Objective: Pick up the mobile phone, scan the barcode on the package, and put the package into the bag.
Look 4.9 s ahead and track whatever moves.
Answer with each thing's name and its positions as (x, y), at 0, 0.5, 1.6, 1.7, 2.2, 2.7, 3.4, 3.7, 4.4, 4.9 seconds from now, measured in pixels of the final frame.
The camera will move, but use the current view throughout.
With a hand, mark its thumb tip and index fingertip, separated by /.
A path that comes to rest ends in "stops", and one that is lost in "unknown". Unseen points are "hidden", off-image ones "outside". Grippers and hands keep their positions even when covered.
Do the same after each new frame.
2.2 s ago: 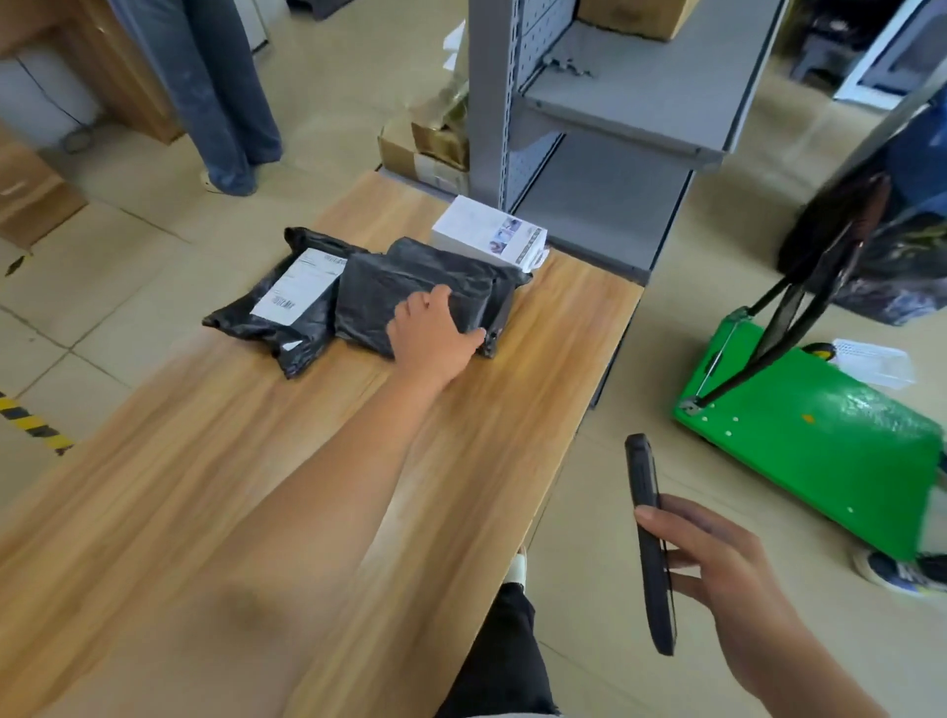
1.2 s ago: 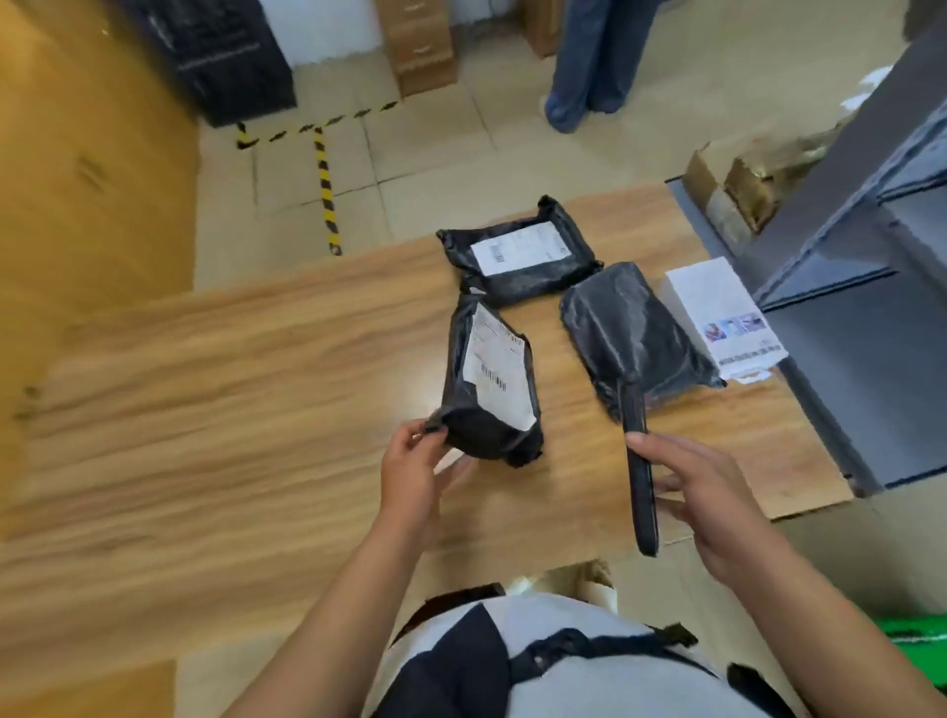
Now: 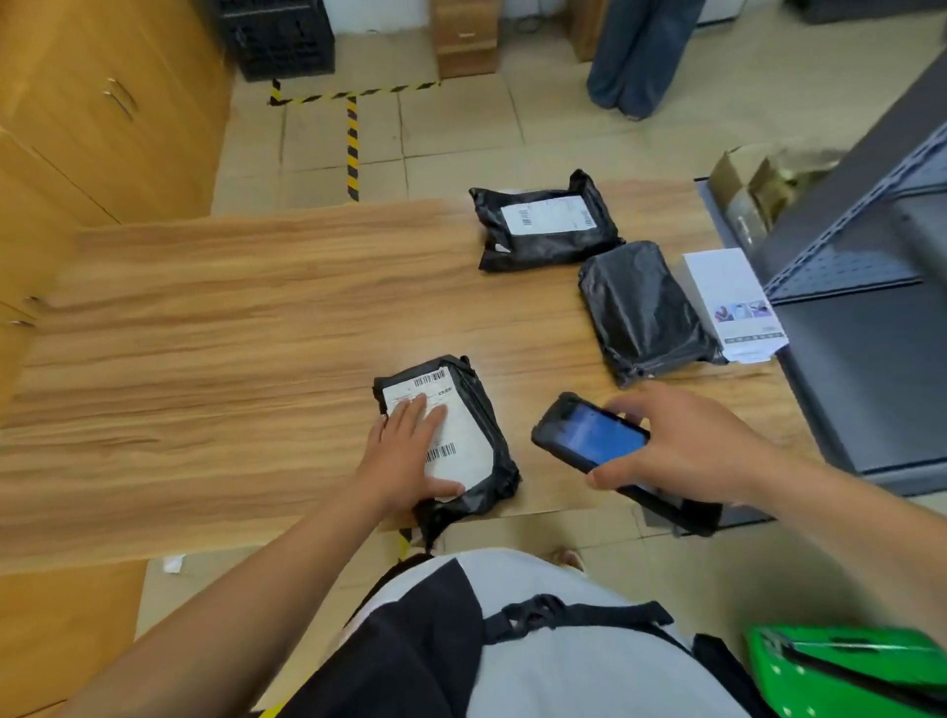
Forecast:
black mobile phone: (621, 459) (530, 493) (570, 510) (571, 497) (550, 474) (402, 543) (73, 568) outside outside outside
black plastic package with label: (447, 441) (420, 437) (412, 429) (416, 427) (429, 422) (286, 520) outside outside outside outside
left hand: (462, 484)/(437, 400) (454, 483)/(436, 401) (392, 467)/(419, 390) (415, 451)/(404, 386) (460, 476)/(392, 414) (329, 573)/(276, 490) outside outside outside (13, 421)/(17, 412)
right hand: (585, 480)/(605, 441) (492, 528)/(540, 475) (522, 518)/(564, 488) (529, 494)/(558, 469) (524, 452)/(542, 424) (354, 551)/(397, 493) (5, 579)/(96, 517) outside outside outside

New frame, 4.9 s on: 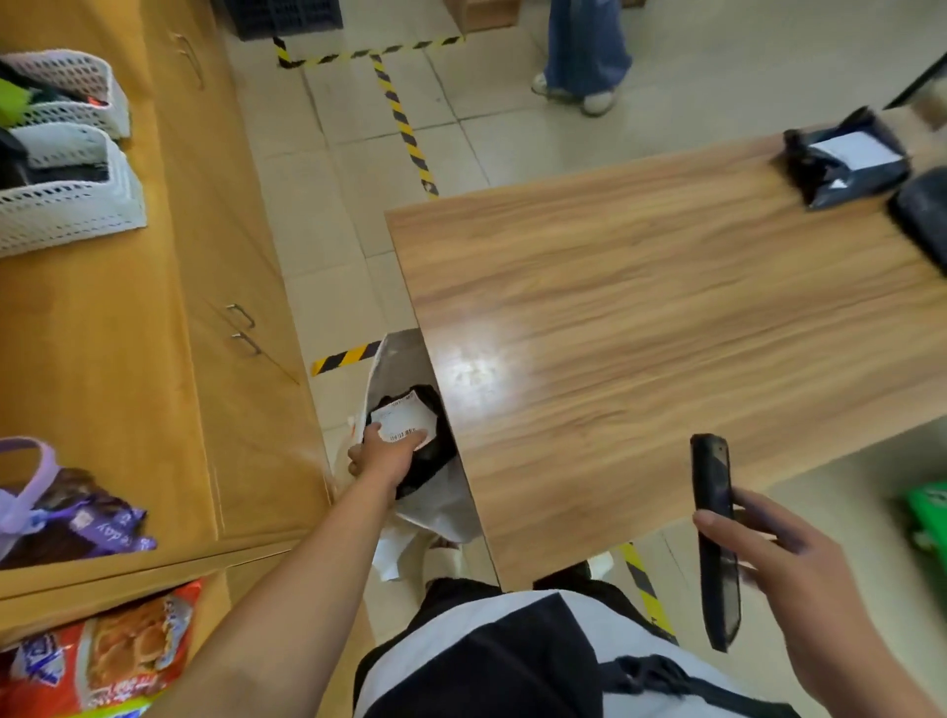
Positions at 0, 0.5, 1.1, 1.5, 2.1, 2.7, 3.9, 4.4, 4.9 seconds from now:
black mobile phone: (716, 542) (784, 551) outside outside outside outside outside outside outside
black plastic package with label: (410, 432) (461, 498) hidden hidden hidden hidden hidden hidden hidden
crumpled black package with label: (848, 158) (848, 158) (848, 158) (848, 158) (908, 142) (921, 204) (939, 321) outside outside
left hand: (422, 429)/(382, 425) (463, 394)/(466, 382) (794, 396)/(828, 391) (842, 340)/(856, 334) (853, 174)/(832, 189) (865, 267)/(866, 265) (934, 342)/(881, 289) outside/(926, 332) outside/(914, 346)
right hand: (708, 529)/(706, 485) (785, 536)/(761, 497) outside outside outside outside outside outside outside

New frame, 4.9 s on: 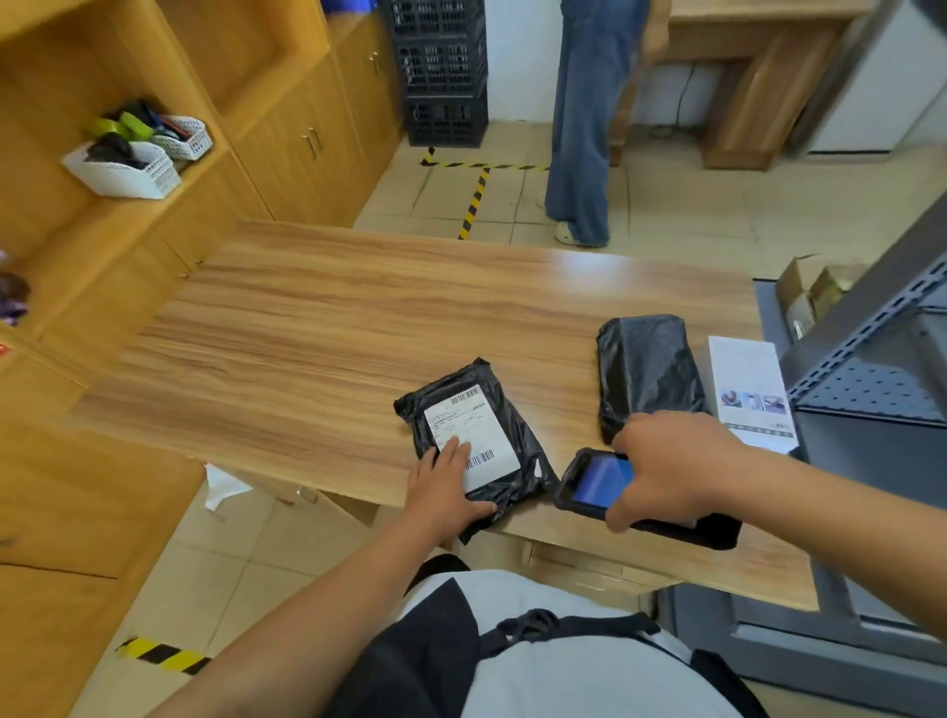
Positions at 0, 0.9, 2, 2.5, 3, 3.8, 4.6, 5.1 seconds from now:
black mobile phone: (621, 491) (691, 494) (505, 501) (219, 463) (90, 430) (106, 309) (46, 329) (35, 350)
crumpled black package with label: (475, 443) (477, 445) (384, 480) (148, 485) (25, 491) (63, 335) (170, 351) (163, 357)
white woven bag: (223, 486) (223, 486) (223, 486) (223, 486) (223, 486) (223, 486) (223, 486) (254, 406)
left hand: (498, 501)/(464, 437) (510, 430)/(446, 412) (418, 489)/(367, 419) (169, 478)/(108, 448) (27, 468)/outside (48, 310)/(78, 324) (140, 355)/(157, 353) (122, 378)/(141, 361)
right hand: (600, 526)/(639, 479) (656, 497)/(672, 470) (481, 478)/(512, 451) (180, 455)/(250, 419) (50, 431)/(116, 393) (99, 306)/(122, 286) (24, 311)/(101, 319) (15, 334)/(92, 338)

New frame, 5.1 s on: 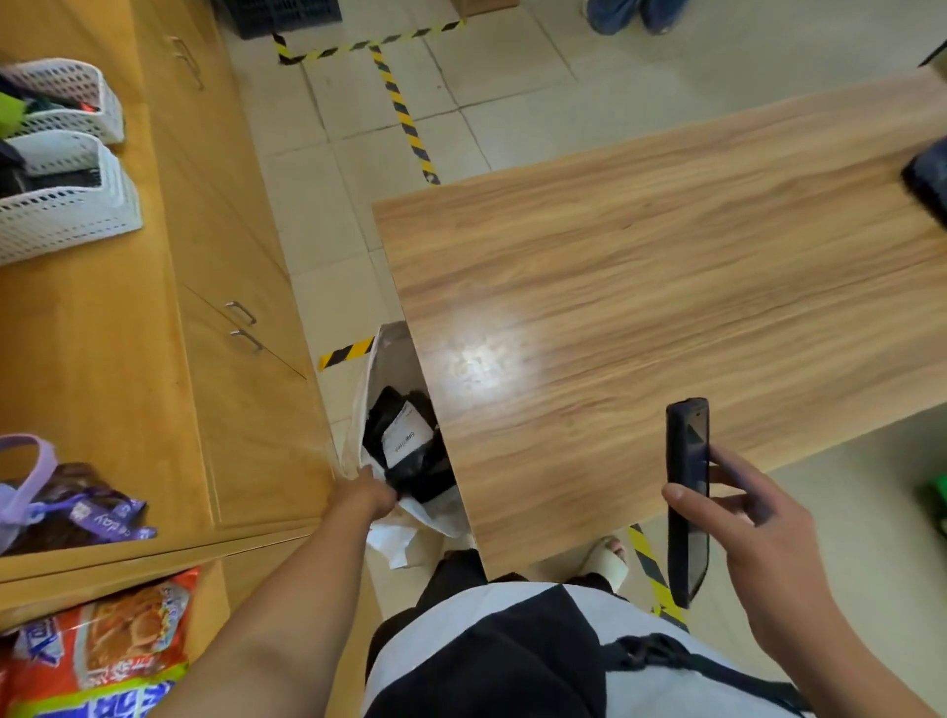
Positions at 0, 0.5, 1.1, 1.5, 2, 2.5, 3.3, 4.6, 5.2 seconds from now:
black mobile phone: (688, 502) (608, 503) (554, 480) (609, 481) (816, 475) outside outside outside outside
smooth black plastic package: (929, 178) (929, 178) (929, 178) (929, 178) (929, 178) (929, 178) outside outside outside
white woven bag: (405, 441) (404, 436) (384, 434) (392, 431) (481, 533) stops
left hand: (390, 496)/(364, 463) (401, 480)/(378, 451) (331, 498)/(308, 480) (373, 469)/(354, 453) (495, 380)/(486, 361) (819, 387)/(821, 379) outside outside outside
right hand: (680, 499)/(693, 440) (587, 502)/(613, 450) (539, 477)/(566, 425) (596, 475)/(619, 424) (810, 455)/(805, 417) outside outside outside outside

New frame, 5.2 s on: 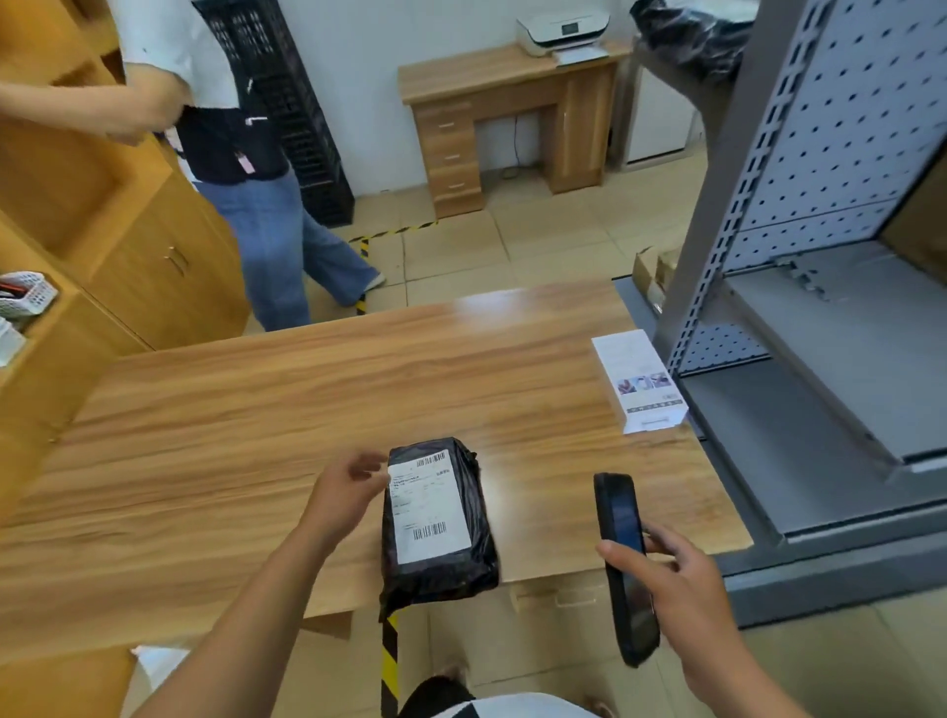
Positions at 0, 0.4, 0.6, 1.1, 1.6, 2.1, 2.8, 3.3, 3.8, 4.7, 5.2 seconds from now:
black mobile phone: (626, 569) (559, 540) (525, 532) (468, 597) (462, 610) (469, 590) (509, 558) (326, 580) outside outside outside
smooth black plastic package: (436, 520) (431, 519) (430, 517) (418, 519) (415, 522) (380, 501) (370, 532) (164, 648) outside outside outside
left hand: (389, 478)/(389, 463) (440, 547)/(426, 466) (445, 553)/(426, 472) (438, 566)/(428, 473) (427, 574)/(428, 475) (378, 540)/(414, 488) (389, 576)/(340, 508) (225, 663)/(133, 646) outside outside outside
right hand: (602, 545)/(619, 518) (513, 539)/(553, 495) (471, 552)/(537, 515) (432, 628)/(504, 597) (425, 640)/(500, 611) (424, 568)/(476, 554) (488, 534)/(502, 513) (290, 575)/(317, 537) outside/(16, 673) outside outside

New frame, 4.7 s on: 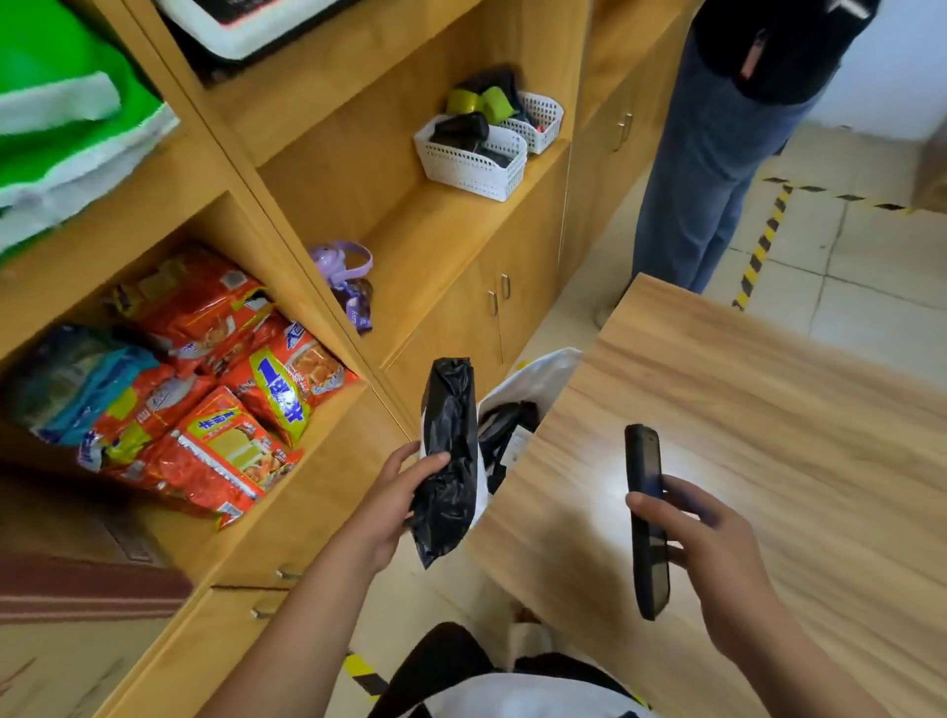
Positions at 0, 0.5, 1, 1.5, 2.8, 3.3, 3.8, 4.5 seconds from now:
black mobile phone: (647, 521) (685, 497) (645, 508) outside hidden hidden hidden hidden
smooth black plastic package: (447, 459) (506, 410) (532, 394) hidden hidden hidden hidden hidden
left hand: (450, 456)/(432, 443) (524, 387)/(517, 427) (531, 397)/(532, 392) (685, 486)/(704, 485) outside outside outside outside
right hand: (623, 504)/(635, 482) (667, 464)/(697, 467) (627, 476)/(679, 489) outside unknown

